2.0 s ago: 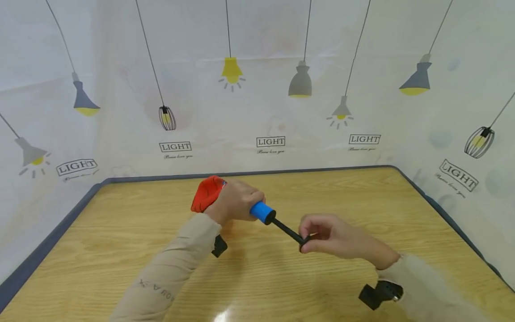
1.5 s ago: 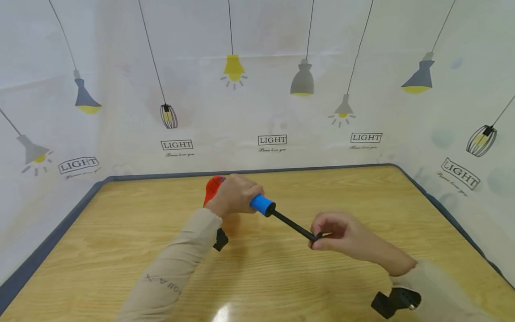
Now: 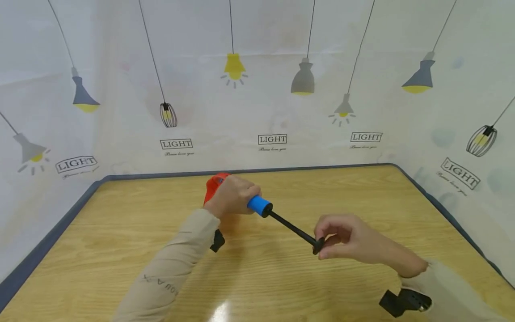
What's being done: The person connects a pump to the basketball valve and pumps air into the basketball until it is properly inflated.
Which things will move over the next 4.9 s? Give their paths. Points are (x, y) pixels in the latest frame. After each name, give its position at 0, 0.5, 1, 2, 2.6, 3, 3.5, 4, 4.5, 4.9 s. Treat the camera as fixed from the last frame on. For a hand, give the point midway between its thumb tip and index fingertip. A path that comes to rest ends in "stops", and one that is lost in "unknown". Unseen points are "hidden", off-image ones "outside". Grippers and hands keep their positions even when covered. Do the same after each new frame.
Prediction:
blue hand pump with black plunger: (257, 205) (264, 210) (266, 211) (261, 205) (262, 210) (260, 208) (255, 206) (262, 209) (261, 209) (252, 203)
right hand: (312, 240) (287, 223) (292, 226) (301, 230) (286, 224) (302, 233) (306, 235) (284, 220) (296, 230) (307, 229)

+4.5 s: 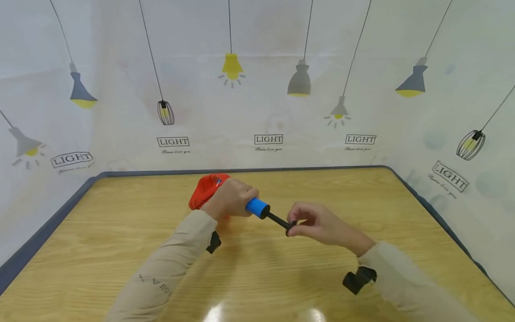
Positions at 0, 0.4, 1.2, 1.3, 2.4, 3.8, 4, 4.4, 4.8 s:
blue hand pump with black plunger: (256, 207) (247, 201) (247, 206) (246, 202) (253, 206) (252, 207) (247, 201) (256, 213) (245, 201)
right hand: (290, 227) (300, 226) (293, 233) (299, 231) (276, 216) (273, 219) (294, 227) (280, 225) (302, 232)

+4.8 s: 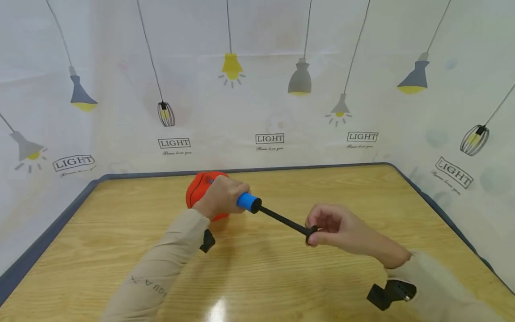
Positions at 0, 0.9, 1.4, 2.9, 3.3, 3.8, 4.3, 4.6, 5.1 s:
blue hand pump with black plunger: (247, 201) (255, 204) (247, 201) (248, 203) (256, 208) (255, 203) (251, 200) (257, 203) (248, 198)
right hand: (305, 231) (287, 221) (301, 229) (301, 231) (276, 219) (291, 222) (301, 227) (289, 218) (298, 224)

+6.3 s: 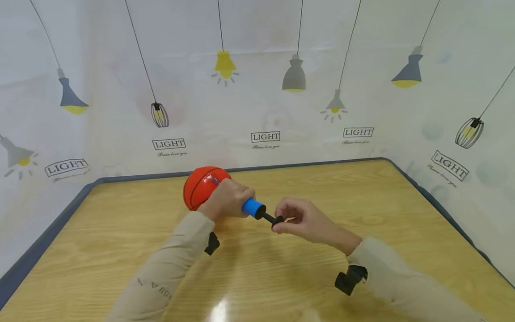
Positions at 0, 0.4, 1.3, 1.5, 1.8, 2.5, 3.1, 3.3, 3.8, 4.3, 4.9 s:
blue hand pump with black plunger: (253, 207) (251, 204) (255, 204) (255, 205) (255, 204) (244, 202) (245, 199) (248, 197) (247, 198) (253, 206) (255, 200)
small red basketball: (208, 191) (202, 189) (219, 189) (209, 190) (211, 188) (200, 189) (206, 193) (202, 188) (204, 191) (212, 194) (213, 186)
right hand: (278, 222) (286, 225) (275, 216) (285, 222) (287, 224) (294, 226) (292, 223) (291, 219) (287, 220) (274, 216) (280, 216)

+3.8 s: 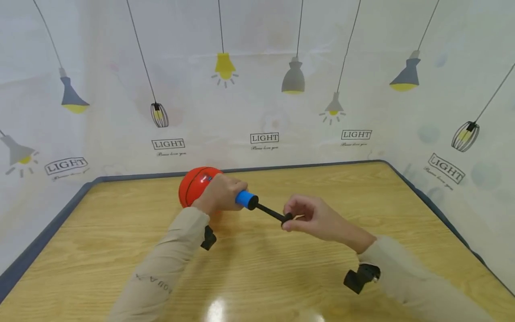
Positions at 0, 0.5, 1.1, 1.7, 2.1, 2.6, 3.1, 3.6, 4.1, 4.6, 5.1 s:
small red basketball: (203, 191) (210, 194) (212, 186) (200, 183) (214, 186) (214, 186) (207, 187) (205, 190) (211, 187) (208, 190) (204, 190)
right hand: (284, 220) (272, 216) (278, 216) (291, 224) (271, 211) (274, 218) (291, 227) (280, 219) (267, 215) (282, 223) (292, 226)

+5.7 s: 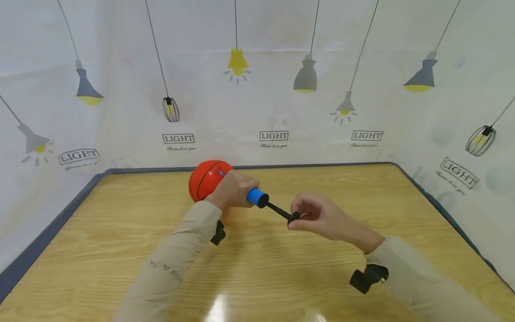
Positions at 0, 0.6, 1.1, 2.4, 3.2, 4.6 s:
blue hand pump with black plunger: (256, 197) (257, 198) (255, 193) (267, 200) stops
small red basketball: (212, 184) (217, 181) (211, 184) (226, 184) (227, 185) (223, 187)
left hand: (255, 192) (257, 194) (256, 189) (265, 195) stops
right hand: (292, 219) (275, 209) (301, 216) (310, 225) (304, 226) (306, 220)

